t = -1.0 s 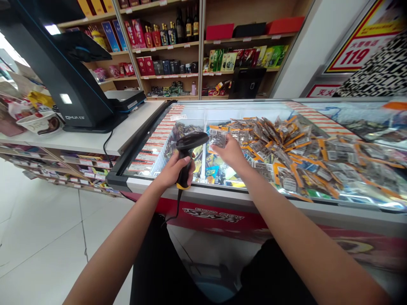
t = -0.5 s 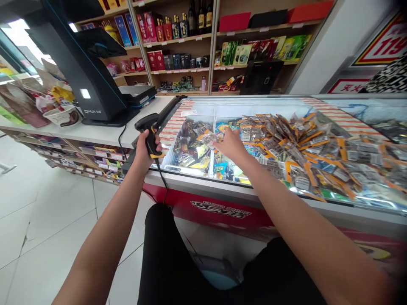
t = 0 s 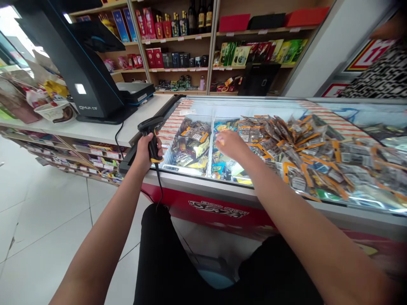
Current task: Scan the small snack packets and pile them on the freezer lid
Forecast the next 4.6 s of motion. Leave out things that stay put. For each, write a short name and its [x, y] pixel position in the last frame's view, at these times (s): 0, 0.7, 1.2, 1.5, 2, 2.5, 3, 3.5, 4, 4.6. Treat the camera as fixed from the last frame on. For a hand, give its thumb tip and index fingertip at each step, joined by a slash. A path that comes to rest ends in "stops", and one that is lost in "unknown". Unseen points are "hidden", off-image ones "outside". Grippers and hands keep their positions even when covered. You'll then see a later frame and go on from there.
black and yellow barcode scanner: [151, 136] [174, 136] [199, 142] [202, 144] [187, 137] [181, 136] [183, 136] [193, 141] [197, 144] [189, 139]
orange-edged snack packet: hidden hidden [239, 123] [229, 130] [214, 137] [195, 142] hidden hidden hidden hidden
orange-edged snack packet: hidden hidden hidden hidden hidden hidden hidden [233, 134] [222, 128] [209, 141]
left hand: [154, 130]/[157, 135] [180, 136]/[178, 138] [208, 145]/[203, 149] [209, 148]/[205, 150] [195, 136]/[192, 141] [188, 132]/[184, 143] [191, 133]/[186, 143] [198, 141]/[199, 145] [202, 144]/[198, 150] [196, 138]/[192, 143]
right hand: [216, 142]/[214, 141] [236, 141]/[246, 130] [227, 133]/[233, 132] [221, 141]/[228, 137] [213, 141]/[224, 126] [194, 148]/[193, 138] [235, 139]/[240, 137] [227, 134]/[230, 128] [220, 130]/[224, 126] [209, 140]/[212, 133]

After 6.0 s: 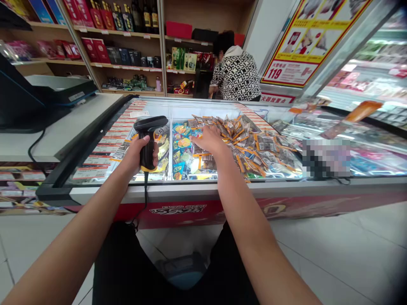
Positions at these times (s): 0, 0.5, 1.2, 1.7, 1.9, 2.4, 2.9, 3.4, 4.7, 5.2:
black and yellow barcode scanner: [149, 138] [152, 145] [162, 153] [137, 135] [138, 135] [137, 135] [139, 136] [140, 138] [161, 153] [148, 143]
orange-edged snack packet: hidden [194, 125] [190, 129] [166, 143] [159, 146] hidden hidden hidden hidden hidden
orange-edged snack packet: hidden hidden hidden hidden hidden hidden [199, 140] [199, 139] [190, 126] hidden
left hand: [152, 135]/[156, 139] [155, 144]/[160, 146] [163, 154]/[166, 157] [138, 133]/[146, 138] [139, 134]/[147, 140] [139, 136]/[147, 139] [140, 137]/[149, 138] [143, 139]/[151, 139] [156, 152]/[170, 154] [142, 144]/[162, 143]
right hand: [190, 139]/[201, 131] [185, 126]/[188, 124] [188, 118]/[183, 124] [168, 141]/[172, 134] [163, 151]/[161, 143] [192, 145]/[193, 143] [199, 146]/[200, 139] [196, 145]/[201, 137] [190, 117]/[189, 125] [185, 129]/[185, 123]

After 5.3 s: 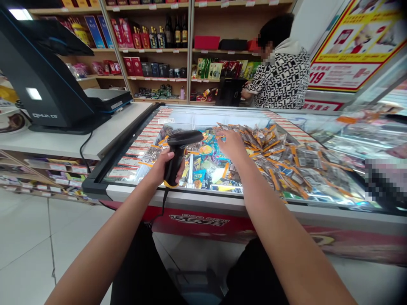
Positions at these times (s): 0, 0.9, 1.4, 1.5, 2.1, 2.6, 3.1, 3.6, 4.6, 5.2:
black and yellow barcode scanner: [179, 151] [180, 151] [180, 151] [180, 151] [187, 156] [181, 151] stops
orange-edged snack packet: hidden [223, 126] [215, 130] [216, 127] [210, 127] hidden hidden hidden hidden hidden
left hand: [175, 152]/[189, 152] [177, 152]/[191, 151] [177, 153]/[191, 153] [177, 152]/[191, 152] [186, 156]/[193, 160] [177, 150]/[189, 155] stops
right hand: [217, 138]/[215, 135] [214, 131]/[219, 133] [209, 135]/[213, 130] [208, 134]/[212, 130] [204, 132]/[209, 130] [205, 130]/[209, 126] [210, 127]/[215, 125] unknown

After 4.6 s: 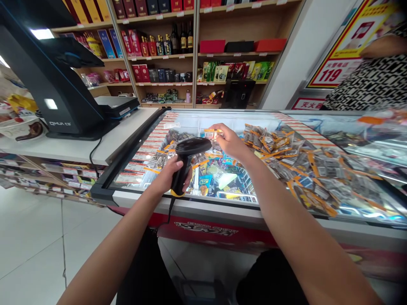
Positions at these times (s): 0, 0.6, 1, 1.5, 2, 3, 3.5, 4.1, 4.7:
black and yellow barcode scanner: [187, 158] [185, 157] [185, 156] [177, 151] [176, 150] [177, 151] [178, 153] stops
orange-edged snack packet: hidden hidden hidden hidden hidden hidden [216, 150] [214, 138] [212, 149]
left hand: [184, 160]/[195, 161] [183, 159]/[195, 159] [182, 157]/[194, 160] [172, 154]/[187, 155] [171, 153]/[185, 153] [173, 154]/[186, 156] [175, 155]/[191, 156] [179, 156]/[192, 157] [177, 156]/[190, 154]
right hand: [214, 136]/[208, 130] [214, 136]/[207, 131] [215, 136]/[207, 130] [211, 135]/[210, 131] [217, 134]/[224, 130] [226, 142]/[229, 144] [216, 151]/[226, 146] [208, 144]/[212, 135] [213, 147]/[223, 132]

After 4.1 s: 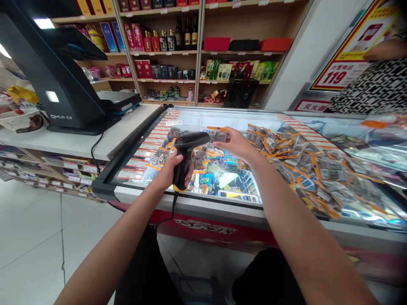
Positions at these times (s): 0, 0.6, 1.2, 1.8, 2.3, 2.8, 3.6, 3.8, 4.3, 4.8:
black and yellow barcode scanner: [186, 152] [185, 152] [183, 151] [186, 153] [196, 165] [190, 158] [188, 158] [189, 157] [189, 159] [187, 155]
orange-edged snack packet: [217, 137] [214, 148] hidden hidden hidden hidden hidden hidden hidden hidden
orange-edged snack packet: hidden hidden hidden [238, 146] [231, 139] [211, 157] [215, 158] [215, 158] hidden hidden
orange-edged snack packet: hidden hidden hidden hidden hidden hidden [250, 142] [245, 140] [228, 144] [211, 156]
left hand: [183, 153]/[196, 155] [181, 153]/[194, 151] [180, 152]/[190, 156] [184, 155]/[196, 157] [196, 165]/[206, 167] [186, 158]/[197, 168] [185, 157]/[196, 165] [186, 157]/[193, 167] [186, 157]/[201, 165] [184, 155]/[191, 167]
right hand: [211, 143]/[215, 134] [216, 145]/[226, 131] [201, 145]/[197, 146] [229, 156]/[237, 152] [222, 132]/[223, 138] [206, 148]/[214, 148] [249, 147]/[252, 137] [239, 149]/[243, 142] [220, 154]/[232, 146] [238, 145]/[247, 139]

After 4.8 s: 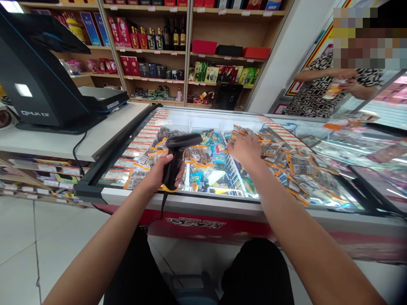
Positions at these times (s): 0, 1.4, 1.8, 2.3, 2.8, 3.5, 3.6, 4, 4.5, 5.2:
black and yellow barcode scanner: [177, 153] [186, 163] [181, 158] [182, 159] [188, 165] [184, 159] [181, 158] [183, 160] [183, 160] [187, 164]
orange-edged snack packet: hidden [216, 141] [202, 157] hidden hidden hidden hidden hidden hidden hidden
orange-edged snack packet: hidden hidden hidden [221, 148] [223, 142] [207, 136] [201, 141] hidden hidden hidden
orange-edged snack packet: hidden hidden hidden hidden hidden hidden hidden hidden [231, 138] [218, 134]
left hand: [174, 154]/[181, 165] [183, 161]/[195, 167] [178, 156]/[191, 164] [180, 157]/[192, 163] [185, 165]/[193, 168] [181, 160]/[193, 163] [180, 159]/[192, 162] [182, 161]/[192, 164] [182, 161]/[191, 163] [185, 164]/[195, 165]
right hand: [225, 144]/[233, 139] [213, 133]/[221, 134] [213, 135]/[217, 132] [218, 151]/[216, 149] [216, 145]/[222, 136] [203, 144]/[206, 133] [201, 146]/[204, 135] [223, 147]/[227, 145] [224, 140]/[236, 137] [212, 137]/[216, 135]

